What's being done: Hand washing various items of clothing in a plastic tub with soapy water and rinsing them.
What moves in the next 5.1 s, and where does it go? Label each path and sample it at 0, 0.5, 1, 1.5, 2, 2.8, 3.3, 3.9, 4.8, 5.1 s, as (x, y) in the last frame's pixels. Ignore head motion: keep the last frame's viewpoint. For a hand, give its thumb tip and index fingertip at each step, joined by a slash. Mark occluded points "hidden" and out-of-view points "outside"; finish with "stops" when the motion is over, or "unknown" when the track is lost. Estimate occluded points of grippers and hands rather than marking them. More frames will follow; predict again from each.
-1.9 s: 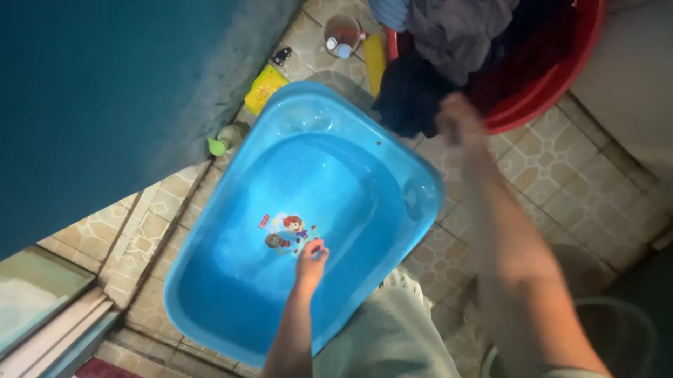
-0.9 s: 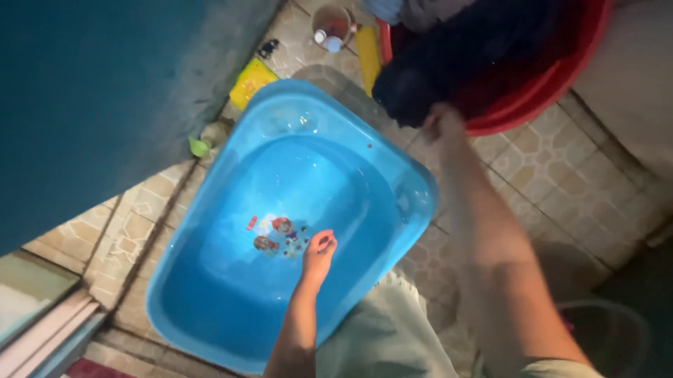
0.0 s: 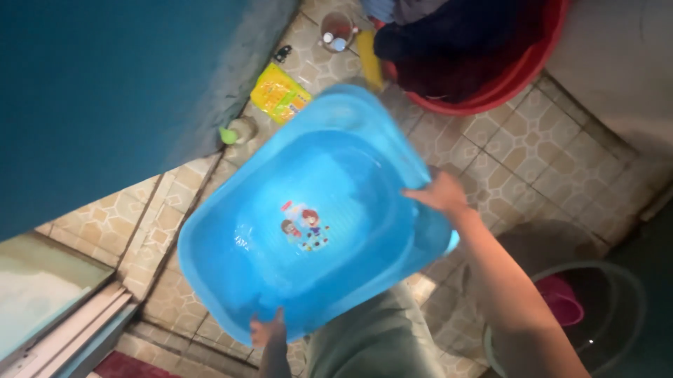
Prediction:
blue plastic baby bathtub: (319, 218) (371, 195) (570, 268) outside outside outside (671, 155) (671, 147) outside outside
pink water dipper: (558, 301) (558, 301) (558, 301) (558, 301) (558, 301) (558, 301) (543, 254) (519, 272) outside outside
left hand: (282, 306)/(251, 311) (254, 270)/(253, 273) (332, 264)/(342, 270) (403, 241)/(389, 220) (616, 293)/outside (669, 242)/outside outside outside (653, 185)/outside (630, 172)/outside
right hand: (403, 194)/(420, 171) (496, 225)/(505, 229) outside outside outside (483, 265)/(498, 258) (492, 257)/(509, 266) (460, 270)/(465, 281) (567, 254)/(542, 258) (632, 264)/(616, 253)

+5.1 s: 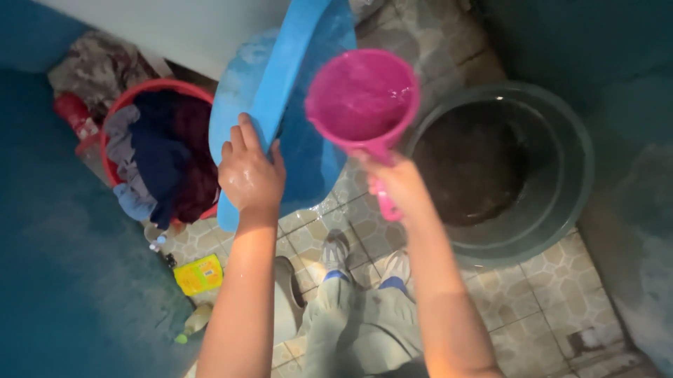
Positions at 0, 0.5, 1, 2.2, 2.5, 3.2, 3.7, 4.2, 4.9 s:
blue plastic baby bathtub: (280, 116) (291, 98) (297, 107) (387, 126) (335, 78) (286, 91) (282, 94) (307, 100) (283, 111)
pink water dipper: (363, 102) (343, 127) (367, 151) (482, 176) (455, 170) (335, 134) (342, 141) (332, 137) (414, 68)
left hand: (276, 143)/(239, 113) (271, 137)/(256, 101) (269, 134)/(257, 102) (399, 238)/(394, 206) (340, 170)/(304, 132) (252, 143)/(203, 93) (254, 137)/(207, 91) (284, 158)/(245, 117) (271, 142)/(245, 114)
right hand: (363, 159)/(363, 156) (346, 195)/(351, 184) (357, 207)/(367, 222) (472, 202)/(482, 189) (452, 198)/(459, 189) (366, 189)/(367, 165) (351, 191)/(356, 176) (343, 182)/(347, 164) (392, 165)/(401, 122)

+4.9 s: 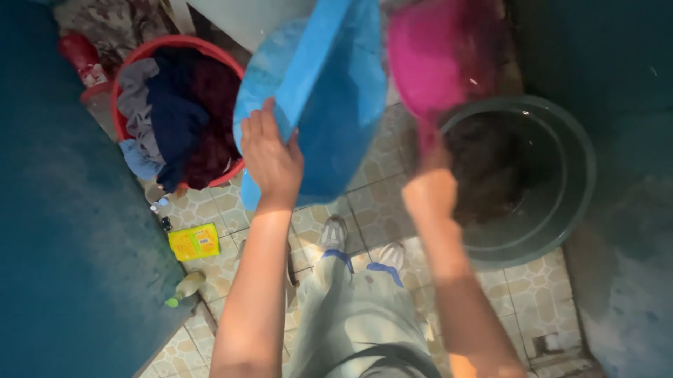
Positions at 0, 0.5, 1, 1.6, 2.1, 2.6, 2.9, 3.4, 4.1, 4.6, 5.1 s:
blue plastic baby bathtub: (313, 100) (392, 167) (389, 194) (298, 273) (252, 313) (249, 334) (247, 339) (290, 266) (235, 304) outside (224, 320)
pink water dipper: (440, 61) (276, 376) stops
left hand: (293, 132)/(270, 98) (388, 246)/(394, 219) (382, 292)/(391, 273) outside/(306, 354) outside outside (286, 375)/(265, 376) outside outside outside outside
right hand: (419, 172)/(437, 128) (470, 189)/(443, 174) (430, 242)/(417, 221) (323, 336)/(325, 305) (278, 368)/(274, 354) (341, 308)/(349, 299) (307, 263)/(282, 283) (377, 275)/(362, 252) (210, 373)/(226, 322) (310, 299)/(330, 280) (295, 318)/(298, 303)

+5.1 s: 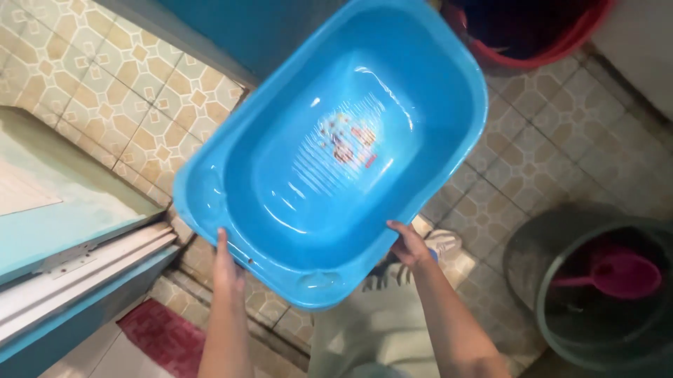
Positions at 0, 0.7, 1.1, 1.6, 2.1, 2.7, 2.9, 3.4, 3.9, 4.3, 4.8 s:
blue plastic baby bathtub: (334, 150) (330, 147) (317, 162) (316, 165) (335, 166) (353, 167) (347, 169) (341, 179) (344, 175) (337, 176) (333, 213)
left hand: (221, 232)/(227, 230) (313, 250)/(301, 234) (322, 246)/(315, 233) (314, 244)/(292, 236) (345, 254)/(343, 230) (362, 257)/(361, 233) (365, 252)/(364, 228) (367, 264)/(367, 243) (354, 259)/(352, 238) (354, 256)/(349, 236) (431, 213)/(438, 192)
right hand: (388, 223)/(386, 215) (357, 227)/(362, 220) (363, 222)/(379, 216) (364, 214)/(376, 210) (372, 230)/(368, 218) (400, 217)/(386, 198) (419, 197)/(402, 200) (391, 222)/(399, 212) (386, 216)/(392, 212) (377, 217)/(403, 217) (476, 221)/(521, 206)

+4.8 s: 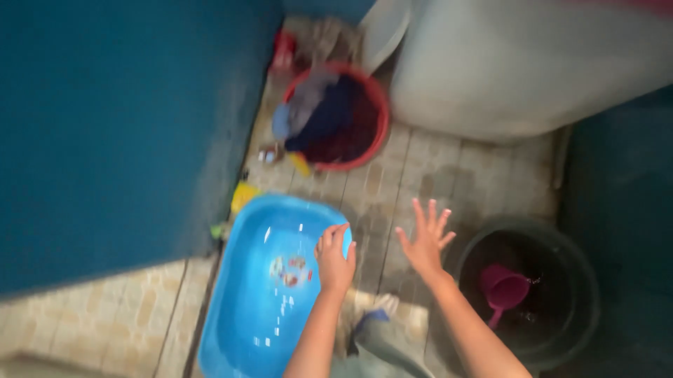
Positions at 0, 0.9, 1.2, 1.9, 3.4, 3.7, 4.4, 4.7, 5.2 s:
left hand: (352, 246)/(346, 227) outside outside outside outside outside outside outside outside
right hand: (395, 233)/(416, 203) outside outside outside outside outside unknown

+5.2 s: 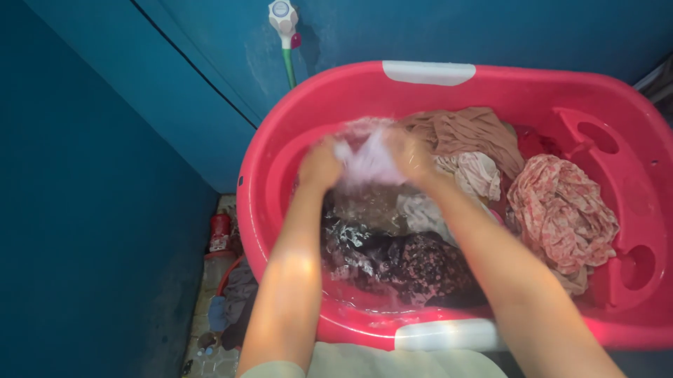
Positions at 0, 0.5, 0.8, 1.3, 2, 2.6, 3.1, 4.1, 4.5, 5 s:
pale lavender garment: (368, 160) (376, 122) (374, 162) (361, 161) (343, 195) (386, 135) (353, 194) (351, 192) (381, 144) (397, 134)
left hand: (339, 155)/(330, 139) (267, 105)/(290, 104) (331, 169)/(336, 153) (322, 138)/(324, 143) (332, 162)/(326, 156) (339, 132)/(333, 118) (339, 203)/(336, 191) (335, 201)/(337, 174) (365, 195)/(376, 136) (378, 114)/(375, 102)
right hand: (389, 137)/(386, 134) (459, 41)/(465, 31) (366, 184)/(355, 168) (382, 140)/(383, 131) (345, 207)/(340, 202) (422, 83)/(419, 79) (354, 211)/(354, 196) (356, 212)/(356, 198) (397, 120)/(392, 102) (437, 103)/(431, 99)

